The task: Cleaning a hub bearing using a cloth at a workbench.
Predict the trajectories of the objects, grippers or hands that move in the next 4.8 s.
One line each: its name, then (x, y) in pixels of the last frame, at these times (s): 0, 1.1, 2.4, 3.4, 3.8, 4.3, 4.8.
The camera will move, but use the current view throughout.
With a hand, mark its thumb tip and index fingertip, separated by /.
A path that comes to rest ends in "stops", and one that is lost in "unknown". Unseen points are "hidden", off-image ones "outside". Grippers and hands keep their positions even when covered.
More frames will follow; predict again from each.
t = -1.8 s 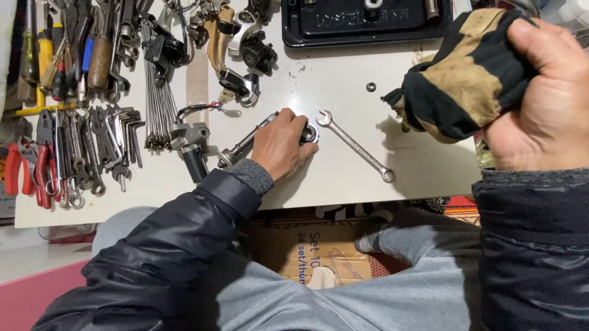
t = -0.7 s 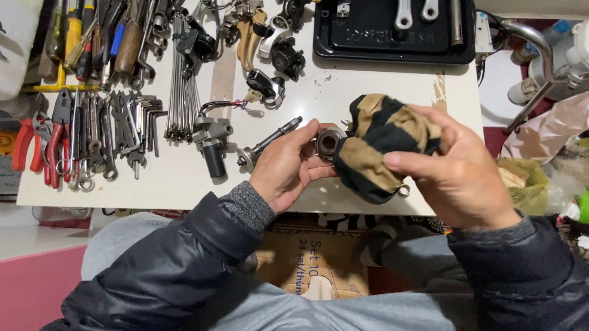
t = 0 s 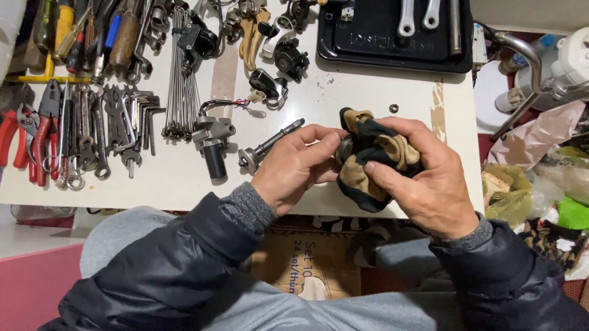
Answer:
round metal hub bearing: (345, 149) (345, 146) hidden hidden (346, 134) (349, 131) (352, 128)
black and tan cloth: (377, 161) (368, 162) (360, 158) (362, 156) (381, 149) (363, 158) (384, 135)
left hand: (336, 138)/(344, 140) (344, 139)/(354, 134) (348, 138)/(356, 132) (348, 138)/(354, 129) (338, 125)/(350, 125) (350, 141)/(349, 123) (348, 142)/(353, 115)
right hand: (373, 164)/(378, 124) (365, 153)/(365, 134) (361, 147)/(361, 140) (366, 145)/(363, 139) (394, 130)/(402, 114) (366, 143)/(364, 132) (417, 105)/(388, 99)

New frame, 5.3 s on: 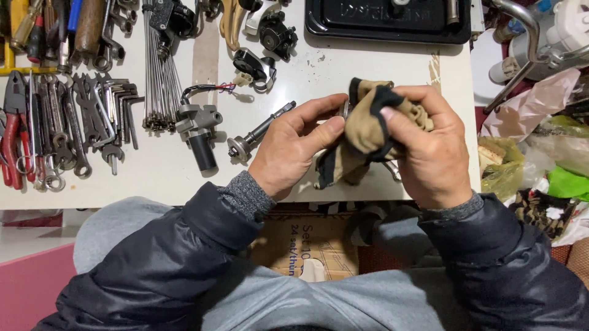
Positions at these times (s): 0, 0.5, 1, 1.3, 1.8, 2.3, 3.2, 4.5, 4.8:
round metal hub bearing: (346, 111) (354, 122) (363, 134) (349, 118) (352, 130) (353, 121) (354, 135) stops
black and tan cloth: (370, 129) (355, 137) (375, 132) (373, 130) (373, 140) (375, 138) (377, 144) (377, 158) (387, 145)
left hand: (340, 123)/(345, 99) (340, 123)/(347, 106) (359, 150)/(363, 116) (348, 130)/(349, 100) (350, 143)/(355, 109) (348, 132)/(352, 101) (350, 147)/(363, 109) (356, 151)/(368, 111) (360, 157)/(365, 109)
right hand: (386, 117)/(388, 101) (353, 138)/(357, 118) (384, 110)/(400, 115) (377, 120)/(374, 97) (374, 131)/(379, 124) (392, 115)/(389, 101) (380, 126)/(377, 115) (387, 128)/(381, 119) (380, 140)/(389, 121)

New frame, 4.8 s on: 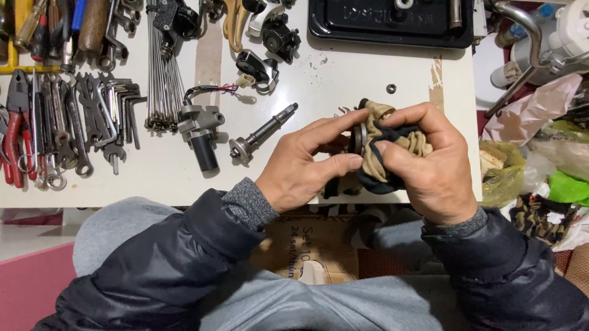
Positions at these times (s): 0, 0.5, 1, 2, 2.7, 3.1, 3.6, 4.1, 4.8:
round metal hub bearing: (357, 140) (348, 124) (358, 136) (365, 140) (349, 158) (350, 159) (354, 136) (353, 124) (356, 135)
black and tan cloth: (387, 150) (359, 162) (361, 163) (361, 163) (361, 163) (361, 163) (361, 163) (365, 160) (383, 155)
left hand: (360, 162)/(365, 114) (344, 133)/(349, 102) (351, 138)/(362, 118) (366, 162)/(372, 116) (346, 135)/(358, 151) (351, 136)/(359, 156) (350, 142)/(358, 119) (357, 151)/(351, 101) (357, 152)/(362, 112)
right hand: (379, 145)/(388, 126) (361, 155)/(359, 129) (367, 145)/(366, 122) (377, 148)/(368, 145) (364, 166)/(365, 152) (363, 168)/(364, 155) (367, 158)/(365, 130) (358, 164)/(365, 144) (387, 149)/(371, 121)

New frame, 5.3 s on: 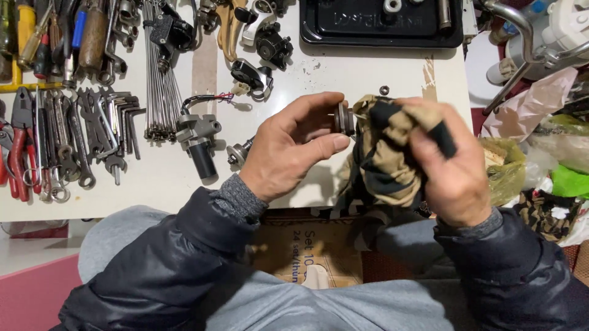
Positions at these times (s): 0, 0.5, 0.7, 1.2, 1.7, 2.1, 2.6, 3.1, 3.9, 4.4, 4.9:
round metal hub bearing: (344, 119) (350, 133) (347, 134) (341, 119) (341, 119) (345, 125) (351, 131) (354, 137) (353, 136) (343, 123) (357, 136)
black and tan cloth: (388, 154) (375, 157) (368, 141) (399, 157) (382, 145) (382, 159) (371, 149) (360, 167) (352, 174) (358, 162) (360, 167)
left hand: (343, 143)/(341, 99) (352, 152)/(353, 109) (350, 155)/(349, 112) (340, 138)/(335, 95) (337, 144)/(336, 96) (344, 148)/(345, 100) (350, 152)/(351, 106) (350, 157)/(358, 112) (353, 155)/(347, 104) (343, 142)/(333, 88) (355, 157)/(355, 102)
right hand: (418, 136)/(403, 111) (378, 129)/(366, 118) (378, 140)/(360, 124) (443, 105)/(386, 104) (408, 108)/(386, 118) (395, 116)/(380, 113) (432, 113)/(350, 117) (376, 145)/(365, 123) (372, 141)/(362, 131) (388, 132)/(384, 124) (386, 139)/(380, 125)

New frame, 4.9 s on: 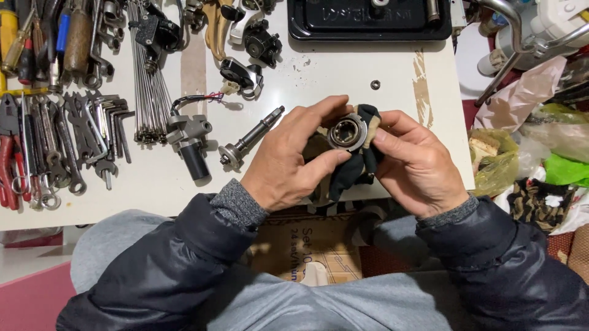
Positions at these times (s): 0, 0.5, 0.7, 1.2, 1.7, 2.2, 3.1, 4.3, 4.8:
black and tan cloth: (352, 164) (348, 166) (350, 170) (336, 168) (353, 165) (338, 166) (358, 159) (344, 168) (344, 166)
left hand: (346, 153)/(343, 98) (343, 154)/(346, 106) (349, 158)/(354, 112) (340, 147)/(343, 115) (347, 159)/(353, 120) (335, 136)/(345, 128) (350, 159)/(352, 117) (344, 151)/(347, 117) (341, 144)/(348, 112)
right hand: (376, 134)/(370, 121) (370, 145)/(357, 122) (372, 144)/(364, 131) (352, 157)/(351, 130) (367, 137)/(368, 136) (354, 153)/(352, 145) (371, 130)/(378, 118) (361, 133)/(364, 127) (365, 131)/(366, 124)

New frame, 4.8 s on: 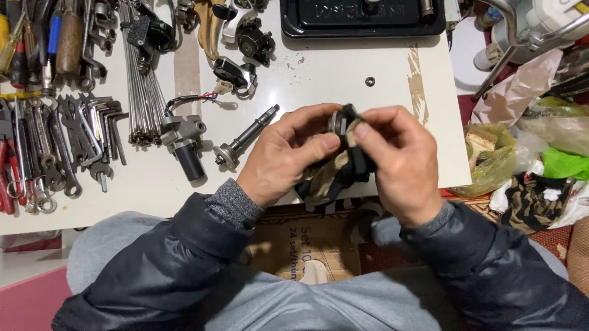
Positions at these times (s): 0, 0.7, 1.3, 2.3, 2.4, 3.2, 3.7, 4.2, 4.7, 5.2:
round metal hub bearing: (337, 125) (331, 126) (328, 132) (327, 131) (328, 129) (332, 127) (338, 129) (335, 139) (340, 140) (344, 143)
black and tan cloth: (339, 164) (343, 158) (326, 171) (322, 174) (323, 174) (340, 168) (338, 166) (344, 165) (331, 173) (354, 156)
left hand: (335, 142)/(341, 109) (322, 130)/(334, 114) (321, 123)/(327, 127) (325, 124)/(331, 127) (325, 128)/(330, 126) (327, 134)/(330, 110) (341, 151)/(342, 113) (344, 159)/(338, 114) (345, 157)/(341, 121) (349, 165)/(347, 121)
right hand: (359, 128)/(360, 121) (369, 123)/(369, 111) (349, 147)/(342, 140) (342, 133)/(335, 132) (345, 129)/(338, 126) (366, 137)/(362, 132) (361, 131)/(363, 123) (356, 133)/(356, 126) (356, 138)/(356, 129) (362, 122)/(373, 100)

